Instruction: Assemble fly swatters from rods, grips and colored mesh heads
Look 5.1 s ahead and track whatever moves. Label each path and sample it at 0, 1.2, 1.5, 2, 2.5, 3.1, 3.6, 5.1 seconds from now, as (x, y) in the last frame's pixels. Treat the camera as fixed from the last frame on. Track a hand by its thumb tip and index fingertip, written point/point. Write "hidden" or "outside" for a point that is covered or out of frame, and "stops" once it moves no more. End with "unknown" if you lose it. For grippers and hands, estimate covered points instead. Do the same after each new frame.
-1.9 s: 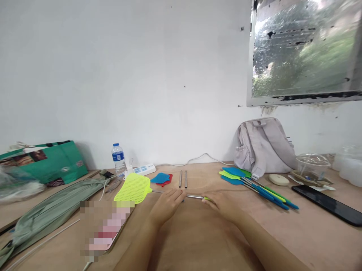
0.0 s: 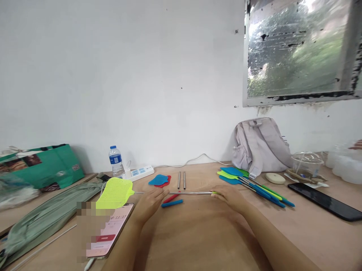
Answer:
yellow-green fly swatter: (153, 193) (170, 192) (167, 197) (155, 196) (146, 194) (143, 195) (138, 193) (164, 193)
left hand: (163, 196)/(169, 193) (166, 193)/(167, 192) (179, 198)/(184, 193) (185, 201)/(194, 197) (177, 199)/(187, 195) (161, 195)/(167, 195) (159, 194)/(160, 193) (158, 193)/(158, 196)
right hand: (211, 196)/(208, 193) (213, 195)/(210, 194) (204, 200)/(200, 198) (198, 201)/(194, 199) (200, 200)/(197, 198) (216, 194)/(214, 195) (219, 195)/(216, 196) (229, 191)/(233, 196)

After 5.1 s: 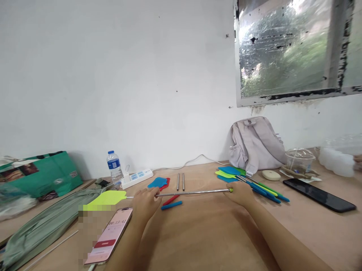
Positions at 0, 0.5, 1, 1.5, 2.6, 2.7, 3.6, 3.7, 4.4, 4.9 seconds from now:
yellow-green fly swatter: (163, 195) (166, 194) (177, 189) (183, 187) (183, 189) (183, 189) (189, 191) (190, 191) (244, 179) (240, 179)
left hand: (157, 196)/(157, 198) (160, 194)/(161, 195) (140, 192)/(143, 189) (128, 194)/(130, 189) (147, 192)/(150, 188) (151, 193)/(155, 189) (169, 198)/(176, 190) (168, 197)/(171, 186) (166, 198)/(171, 197) (168, 199)/(171, 195)
right hand: (227, 190)/(231, 195) (227, 190)/(231, 194) (236, 186)/(238, 188) (239, 187)/(245, 191) (223, 195)/(225, 197) (222, 196)/(221, 197) (215, 203)/(209, 200) (220, 201)/(212, 197) (245, 181)/(242, 178) (195, 201)/(188, 198)

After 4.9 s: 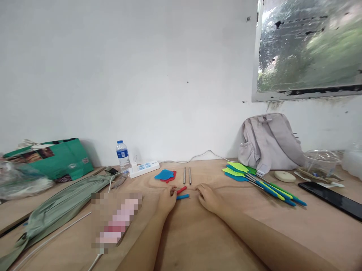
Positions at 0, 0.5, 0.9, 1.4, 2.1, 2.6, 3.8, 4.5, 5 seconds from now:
red handle grip: (180, 190) (179, 190) (180, 184) (194, 188) (197, 194) (204, 202) (226, 205) (233, 200) (232, 201)
telescopic metal rod: (190, 175) (192, 178) (206, 172) (231, 188) (228, 189) (228, 195) (234, 178) (239, 175) (236, 174)
left hand: (174, 191)/(177, 188) (176, 192)/(179, 189) (175, 187)/(177, 185) (190, 191)/(192, 189) (192, 195)/(197, 195) (203, 208)/(202, 207) (159, 186)/(163, 182) (167, 186)/(165, 183) unknown
right hand: (202, 196)/(194, 192) (198, 187)/(197, 186) (210, 174)/(210, 176) (217, 190)/(217, 188) (222, 186)/(218, 191) (214, 195)/(207, 199) (223, 180)/(223, 182) (233, 177)/(230, 184) (229, 178)/(227, 184)

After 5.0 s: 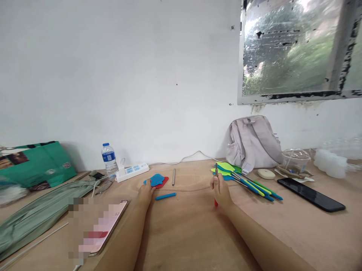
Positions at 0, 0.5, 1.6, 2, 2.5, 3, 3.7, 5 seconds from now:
red handle grip: (216, 200) (216, 201) hidden hidden (217, 198) (216, 199) (205, 195) (202, 199)
telescopic metal rod: (216, 175) (216, 174) (196, 184) (203, 179) (222, 175) (219, 176) (193, 188) (187, 192)
red mesh swatter head: (159, 181) (159, 179) (146, 180) (150, 181) (156, 183) stops
right hand: (215, 178)/(213, 184) (214, 179)/(212, 183) (200, 188)/(198, 192) (204, 183)/(200, 182) (223, 171)/(220, 178) (220, 174)/(216, 180) (199, 193)/(194, 193) (194, 197)/(190, 194)

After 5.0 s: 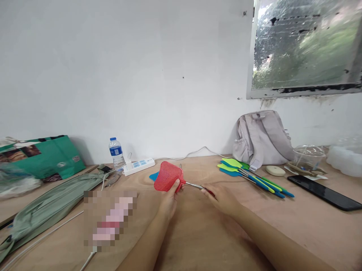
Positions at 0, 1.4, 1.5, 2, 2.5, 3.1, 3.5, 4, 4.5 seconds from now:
red handle grip: (211, 193) (216, 215) (215, 215) (203, 209) (209, 214) (208, 206) (208, 211) (211, 221) (216, 202)
telescopic metal rod: (196, 186) (196, 189) (195, 189) (189, 190) (187, 190) (176, 188) (178, 187) (162, 191) (161, 189)
red mesh swatter head: (169, 177) (172, 165) (173, 164) (170, 168) (166, 168) (140, 167) (149, 162) (118, 165) (101, 174)
left hand: (179, 180)/(177, 179) (191, 183)/(194, 183) (190, 183)/(194, 182) (184, 179)/(186, 182) (176, 176)/(177, 180) (154, 173)/(156, 174) (171, 177)/(175, 185) (142, 173)/(145, 183) (131, 175)/(136, 183)
right hand: (203, 191)/(198, 189) (196, 189)/(192, 198) (196, 191)/(192, 199) (191, 194)/(194, 202) (189, 195)/(193, 205) (194, 201)/(200, 210) (192, 202)/(199, 210) (189, 206)/(194, 217) (200, 198)/(203, 204)

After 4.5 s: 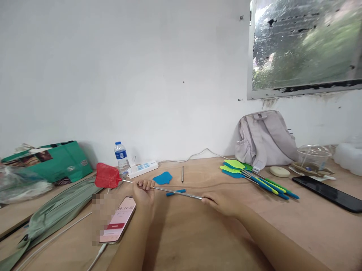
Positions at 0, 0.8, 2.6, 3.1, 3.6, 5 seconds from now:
red handle grip: (218, 203) (214, 201) (275, 180) (275, 176) (258, 181) (225, 190)
telescopic metal rod: (164, 190) (153, 185) (198, 183) (194, 182) (192, 183) (192, 188)
red mesh swatter head: (107, 176) (84, 169) (120, 185) (108, 190) (121, 185) (152, 186)
left hand: (136, 177)/(141, 185) (152, 176)/(155, 189) (116, 185)/(120, 179) (104, 192)/(107, 184) unknown
right hand: (202, 199)/(205, 205) (198, 198)/(198, 205) (264, 179)/(269, 181) (267, 176)/(276, 180) (257, 182)/(264, 186) (234, 195)/(232, 198)

